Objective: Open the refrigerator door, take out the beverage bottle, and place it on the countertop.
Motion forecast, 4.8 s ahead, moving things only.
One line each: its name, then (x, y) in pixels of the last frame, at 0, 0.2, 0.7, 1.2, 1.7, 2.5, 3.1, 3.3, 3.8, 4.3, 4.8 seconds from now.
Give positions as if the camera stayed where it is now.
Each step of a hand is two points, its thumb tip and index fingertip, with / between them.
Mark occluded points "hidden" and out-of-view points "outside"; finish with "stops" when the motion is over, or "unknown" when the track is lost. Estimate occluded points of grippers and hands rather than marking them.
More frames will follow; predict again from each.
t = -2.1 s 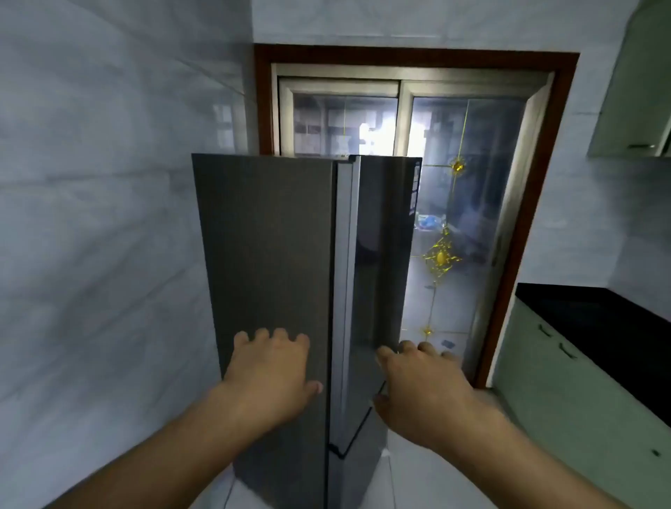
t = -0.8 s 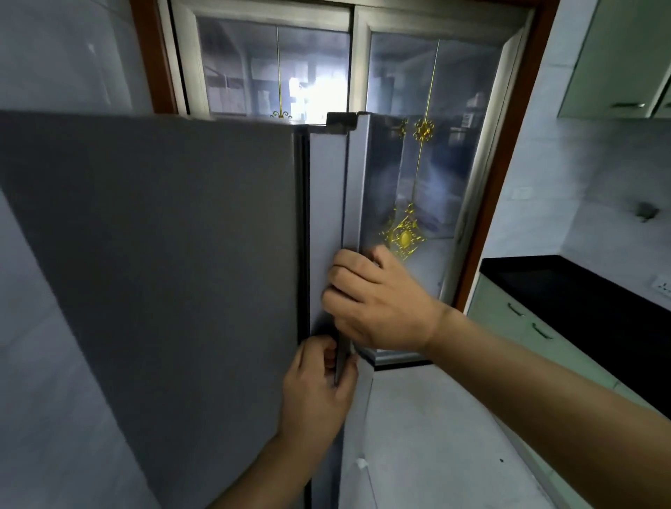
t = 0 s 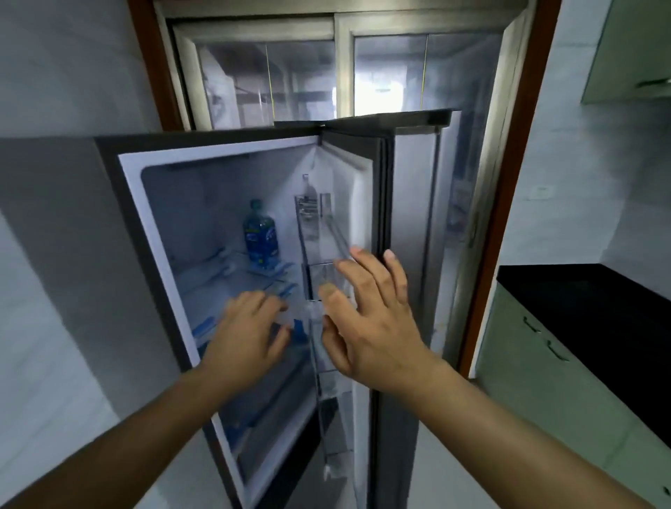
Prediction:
dark gray upper refrigerator door: (388, 315) (408, 302) (424, 287) (402, 250) (395, 230) (356, 219) stops
blue plastic beverage bottle: (261, 237) (261, 237) (261, 237) (261, 237) (261, 237) (261, 237) (254, 235) (254, 233) (255, 243) (258, 259) (280, 271)
light blue bottle cap: (256, 204) (256, 204) (256, 204) (256, 204) (256, 204) (256, 204) (247, 206) (248, 205) (248, 209) (252, 218) (276, 215)
left hand: (285, 327)/(280, 317) (214, 336)/(209, 318) (169, 347)/(174, 339) (203, 344)/(191, 321) (198, 329)/(189, 322) (199, 321)/(194, 317) (198, 325)/(196, 312) (193, 329)/(194, 309) (212, 332)/(198, 308) (203, 344)/(196, 313) (244, 337)/(223, 309)
right hand: (331, 322)/(326, 285) (320, 299)/(324, 263) (339, 262)/(354, 236) (319, 235)/(326, 213) (318, 222)/(327, 205) (261, 249)/(276, 241) (245, 252)/(266, 242) (242, 249)/(266, 240) (245, 259)/(263, 248) (255, 277)/(266, 259) (280, 291)/(288, 270)

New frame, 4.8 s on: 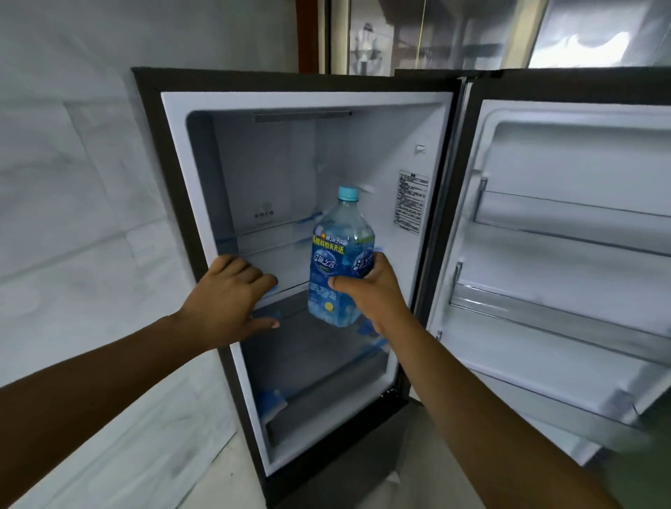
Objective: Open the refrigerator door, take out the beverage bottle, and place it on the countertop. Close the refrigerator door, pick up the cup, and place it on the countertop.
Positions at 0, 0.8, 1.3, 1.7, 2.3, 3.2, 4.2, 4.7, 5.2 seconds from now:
blue plastic beverage bottle: (341, 262) (549, 431) outside hidden hidden hidden hidden hidden hidden
light blue bottle cap: (348, 194) outside hidden hidden hidden hidden hidden hidden hidden
left hand: (275, 327)/(266, 287) (505, 477)/(491, 433) outside unknown
right hand: (331, 287)/(352, 264) (530, 474)/(550, 411) outside unknown

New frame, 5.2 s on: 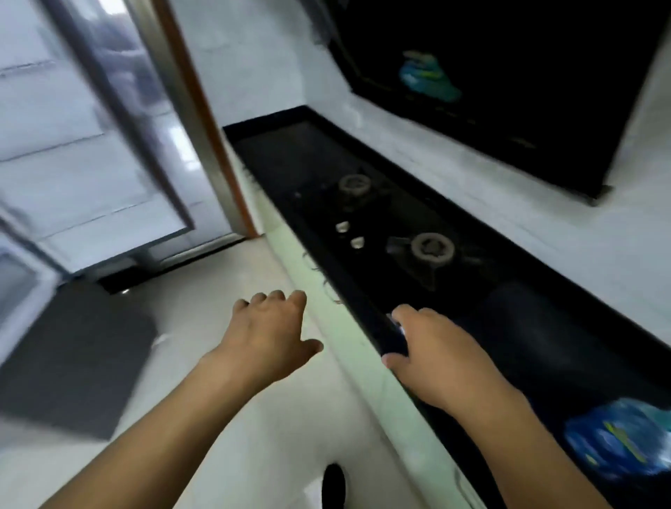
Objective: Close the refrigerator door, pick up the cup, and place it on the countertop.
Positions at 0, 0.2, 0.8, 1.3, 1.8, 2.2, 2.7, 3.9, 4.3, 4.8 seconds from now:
dark gray upper refrigerator door: (79, 142) (79, 142) (79, 142) (79, 142) (79, 142) outside (10, 66) outside outside outside
left hand: (325, 338)/(301, 308) (225, 330)/(199, 303) (38, 231)/(20, 220) (90, 144)/(72, 139) (109, 116)/(95, 102) (113, 130)/(100, 130) (56, 170)/(45, 170) outside outside outside
right hand: (379, 350)/(391, 326) (263, 335)/(279, 300) (72, 236)/(90, 214) (100, 148)/(105, 135) (58, 59)/(69, 42) (51, 45)/(48, 10) (7, 91)/outside outside outside outside

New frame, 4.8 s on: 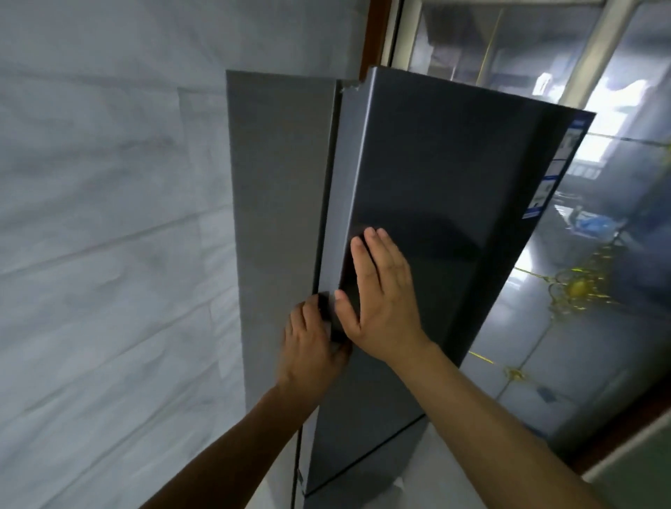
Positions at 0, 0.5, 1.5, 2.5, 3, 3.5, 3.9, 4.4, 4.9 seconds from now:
dark gray upper refrigerator door: (430, 257) (431, 273) hidden hidden hidden hidden hidden hidden hidden
left hand: (352, 340)/(320, 301) (456, 456)/(437, 421) unknown
right hand: (338, 286)/(357, 238) outside/(532, 499) unknown

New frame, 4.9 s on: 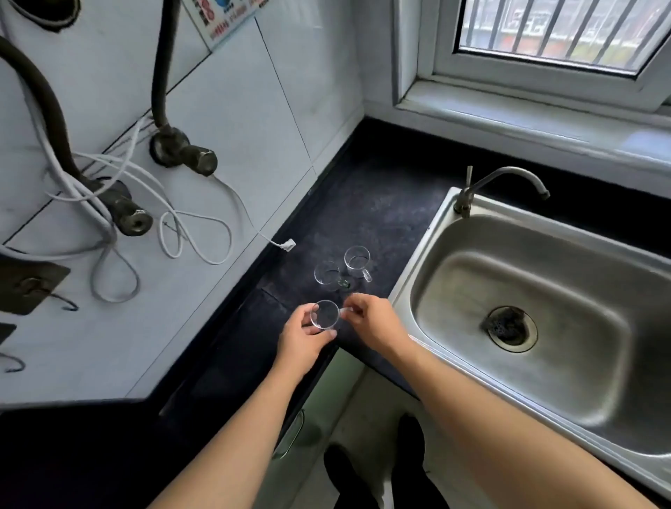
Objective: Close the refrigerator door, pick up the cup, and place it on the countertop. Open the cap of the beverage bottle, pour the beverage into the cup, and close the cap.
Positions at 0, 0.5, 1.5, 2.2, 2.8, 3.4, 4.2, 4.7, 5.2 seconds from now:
small glass cup with handle: (325, 315) (186, 437) outside outside stops
left hand: (333, 338)/(321, 310) (207, 463)/(177, 438) outside outside outside outside outside outside outside
right hand: (344, 312)/(345, 315) (207, 423)/(213, 427) outside outside outside outside outside outside outside

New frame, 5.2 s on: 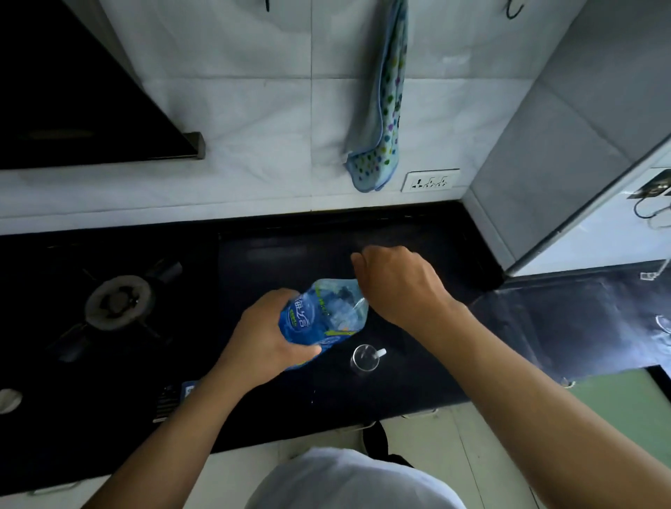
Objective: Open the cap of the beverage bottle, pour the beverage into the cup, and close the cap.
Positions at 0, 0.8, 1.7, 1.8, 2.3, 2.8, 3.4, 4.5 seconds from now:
blue plastic beverage bottle: (323, 315) (324, 312) (323, 326) (321, 333) (315, 354) (315, 364) (320, 369) (321, 372)
light blue bottle cap: hidden (373, 264) (407, 275) (407, 288) (406, 351) (405, 357) (406, 361) (407, 363)
left hand: (318, 352)/(307, 307) (322, 347)/(311, 301) (315, 361)/(309, 319) (311, 368)/(309, 328) (308, 386)/(296, 349) (304, 395)/(296, 355) (307, 398)/(300, 360) (306, 403)/(299, 365)
right hand: (355, 250)/(371, 269) (348, 256)/(362, 241) (403, 278)/(404, 272) (403, 291)/(404, 283) (409, 353)/(407, 345) (408, 358)/(404, 347) (410, 363)/(405, 351) (411, 364)/(406, 353)

